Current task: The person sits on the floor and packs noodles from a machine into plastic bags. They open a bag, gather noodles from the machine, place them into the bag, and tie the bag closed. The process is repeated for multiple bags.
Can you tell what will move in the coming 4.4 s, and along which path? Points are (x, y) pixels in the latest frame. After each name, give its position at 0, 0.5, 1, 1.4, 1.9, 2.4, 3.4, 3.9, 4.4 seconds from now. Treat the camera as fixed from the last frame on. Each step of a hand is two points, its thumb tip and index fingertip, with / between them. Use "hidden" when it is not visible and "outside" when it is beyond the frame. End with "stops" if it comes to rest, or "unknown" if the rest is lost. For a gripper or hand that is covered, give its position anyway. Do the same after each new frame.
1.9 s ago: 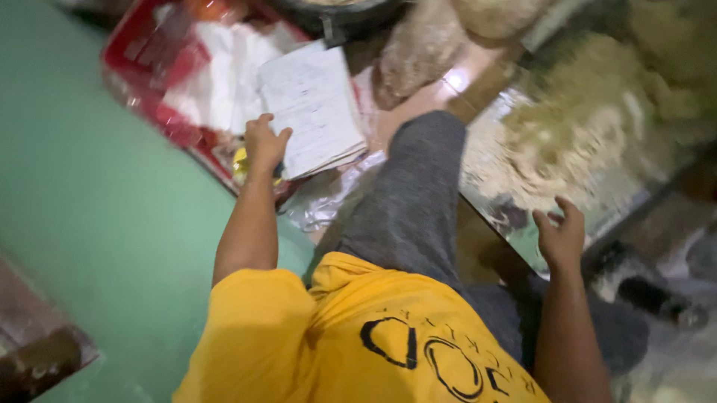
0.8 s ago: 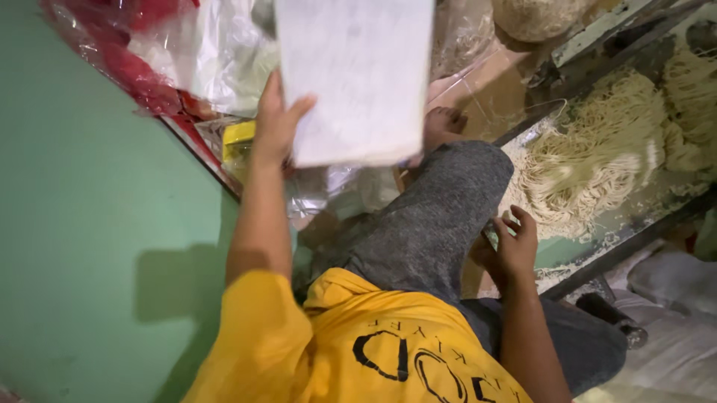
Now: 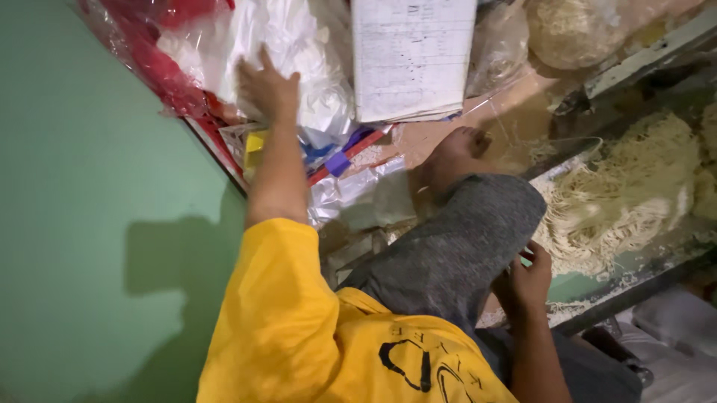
stack of white plastic bags: (286, 62) (279, 67) (205, 134) (402, 358) (353, 284) (334, 120) (394, 198) stops
translucent plastic bag with handles: hidden hidden hidden (434, 149) (491, 207) (666, 278) outside outside outside
left hand: (298, 75)/(259, 42) (241, 76)/(238, 64) (164, 40)/(171, 15) (325, 132)/(339, 93) (349, 152)/(350, 111) (308, 150)/(313, 134) (662, 397)/outside (679, 396)/outside (659, 383)/outside
right hand: (510, 253)/(526, 241) (506, 248)/(519, 238) (525, 198)/(542, 186) (368, 190)/(373, 159) (618, 224)/(620, 223) (701, 335)/outside outside outside outside/(609, 392)

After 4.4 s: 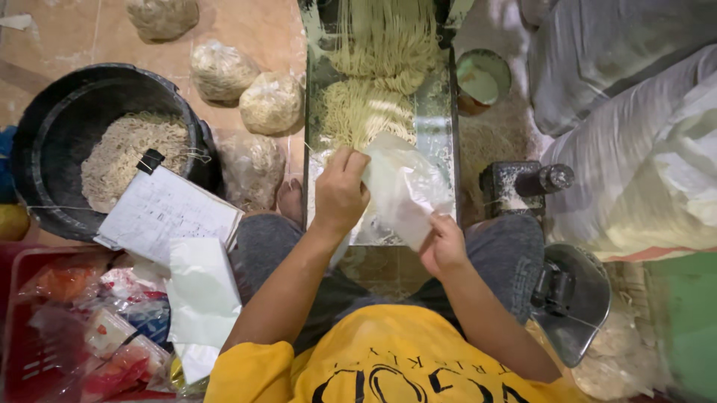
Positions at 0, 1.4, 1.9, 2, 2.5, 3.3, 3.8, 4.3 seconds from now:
translucent plastic bag with handles: (403, 188) (378, 172) (385, 196) (389, 200) (405, 204) (475, 217) (476, 193) (444, 217)
left hand: (357, 176)/(367, 160) (355, 187)/(360, 175) (343, 177)/(347, 169) (342, 176)/(346, 168) (363, 188)/(364, 182) (433, 216)/(431, 211) (440, 212)/(438, 207) (434, 212)/(436, 190)
right hand: (427, 213)/(414, 199) (437, 207)/(397, 220) (396, 261)/(390, 229) (399, 261)/(393, 243) (416, 239)/(418, 249) (526, 215)/(462, 207) (452, 215)/(456, 204) (431, 239)/(439, 233)

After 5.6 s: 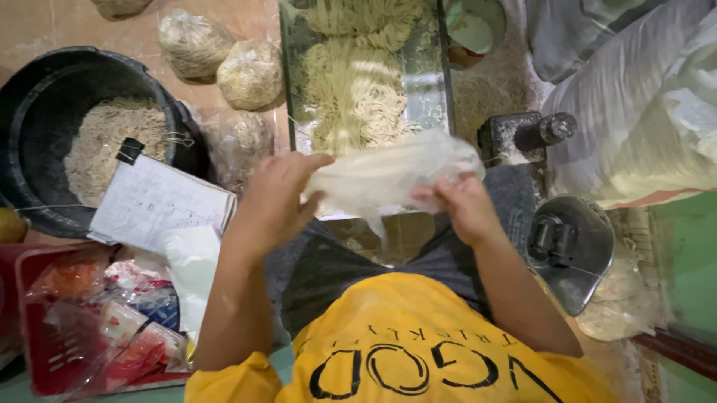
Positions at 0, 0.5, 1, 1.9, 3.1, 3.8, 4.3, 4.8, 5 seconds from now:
translucent plastic bag with handles: (392, 174) (360, 187) (387, 185) (399, 202) (378, 234) (380, 230) (382, 223) (371, 194) (375, 203)
bunch of long pale noodles: (356, 95) (356, 95) (356, 95) (356, 95) (356, 95) (356, 95) (364, 91) (392, 104) (379, 130)
left hand: (305, 185)/(316, 157) (266, 174)/(269, 183) (295, 278)/(234, 116) (373, 191)/(378, 179) (432, 209)/(426, 213) (389, 146)/(347, 111) (361, 118)/(343, 101) (380, 115)/(382, 85) (345, 171)/(363, 136)
right hand: (439, 179)/(435, 171) (439, 198)/(439, 193) (439, 199)/(454, 185) (454, 182)/(439, 176) (425, 174)/(427, 145) (395, 163)/(404, 156) (389, 163)/(384, 163) (420, 62)/(367, 70) (418, 83)/(391, 80)

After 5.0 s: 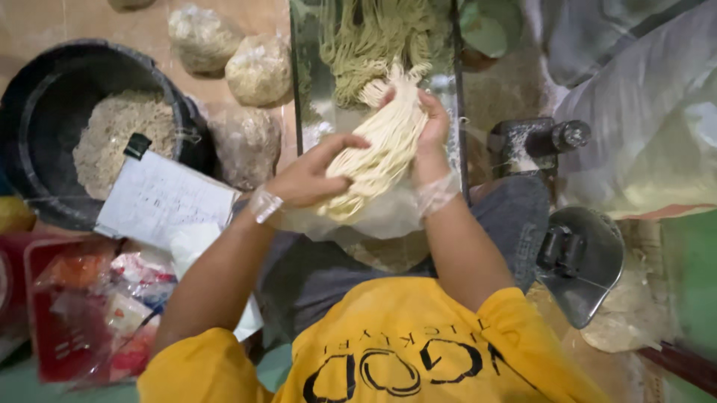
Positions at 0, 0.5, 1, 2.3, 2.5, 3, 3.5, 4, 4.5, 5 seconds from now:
translucent plastic bag with handles: (375, 215) (375, 214) (389, 210) (377, 206) (386, 197) (381, 191) (361, 183) (379, 184) (382, 189) (369, 201)
bunch of long pale noodles: (381, 146) (380, 130) (360, 149) (350, 101) (359, 133) (406, 89) (376, 97) (352, 139) (416, 109) (349, 103)
left hand: (346, 183)/(365, 148) (353, 123)/(372, 143) (289, 99)/(335, 93) (286, 82)/(364, 62) (290, 77)/(332, 80) (420, 127)/(425, 117) (355, 138)/(368, 108) (285, 74)/(302, 81) (389, 163)/(399, 152) (333, 84)/(373, 93)
right hand: (423, 92)/(395, 88) (373, 140)/(367, 121) (423, 196)/(407, 167) (365, 165)/(361, 140) (422, 179)/(409, 158) (455, 44)/(402, 56) (388, 82)/(387, 91) (430, 175)/(415, 163) (497, 40)/(455, 47) (350, 131)/(351, 124)

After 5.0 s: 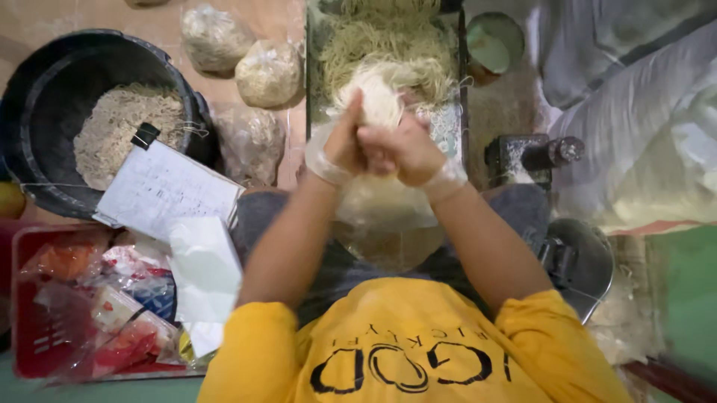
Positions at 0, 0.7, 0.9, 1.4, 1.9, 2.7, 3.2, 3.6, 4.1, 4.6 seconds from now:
translucent plastic bag with handles: (384, 201) (400, 196) (408, 196) (393, 202) (400, 192) (395, 205) (396, 192) (403, 190) (397, 216) (404, 201)
bunch of long pale noodles: (378, 103) (423, 95) (425, 140) (375, 116) (369, 105) (399, 106) (360, 133) (420, 132) (379, 126) (383, 154)
left hand: (360, 86)/(395, 99) (429, 120)/(425, 122) (374, 194)/(379, 191) (329, 86)/(389, 89) (382, 89)/(381, 97) (377, 85)/(430, 104) (349, 80)/(350, 79) (366, 176)/(364, 176) (335, 100)/(387, 98) (365, 170)/(357, 168)
right hand: (371, 132)/(371, 126) (446, 97)/(394, 100) (508, 65)/(494, 70) (372, 160)/(366, 140) (435, 153)/(420, 131) (396, 129)/(391, 129) (421, 178)/(414, 152) (510, 55)/(500, 65) (384, 177)/(383, 176) (430, 170)/(414, 158)

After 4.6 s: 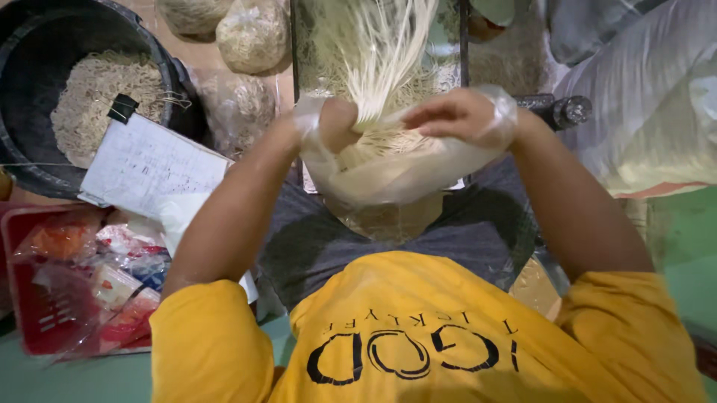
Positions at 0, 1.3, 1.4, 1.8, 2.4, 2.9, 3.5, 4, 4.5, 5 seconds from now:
translucent plastic bag with handles: (398, 168) (417, 162) (416, 166) (398, 157) (392, 153) (395, 151) (391, 158) (390, 159) (392, 162) (372, 165)
bunch of long pale noodles: (375, 118) (387, 97) (391, 95) (385, 99) (364, 97) (364, 111) (370, 126) (369, 115) (410, 114) (349, 75)
left hand: (356, 135)/(347, 134) (366, 134)/(366, 119) (368, 131)/(368, 115) (371, 129)/(371, 118) (355, 125)/(364, 117) (356, 140)/(350, 130) (365, 142)/(363, 129) (372, 127)/(376, 122) (357, 170)/(367, 160) (307, 47)/(370, 47)
right hand: (425, 134)/(408, 121) (367, 154)/(370, 152) (362, 144)/(367, 144) (361, 142)/(367, 144) (361, 154)/(371, 155) (399, 203)/(445, 175) (484, 135)/(463, 111) (531, 58)/(425, 78) (495, 21)/(474, 22) (347, 122)/(337, 107)

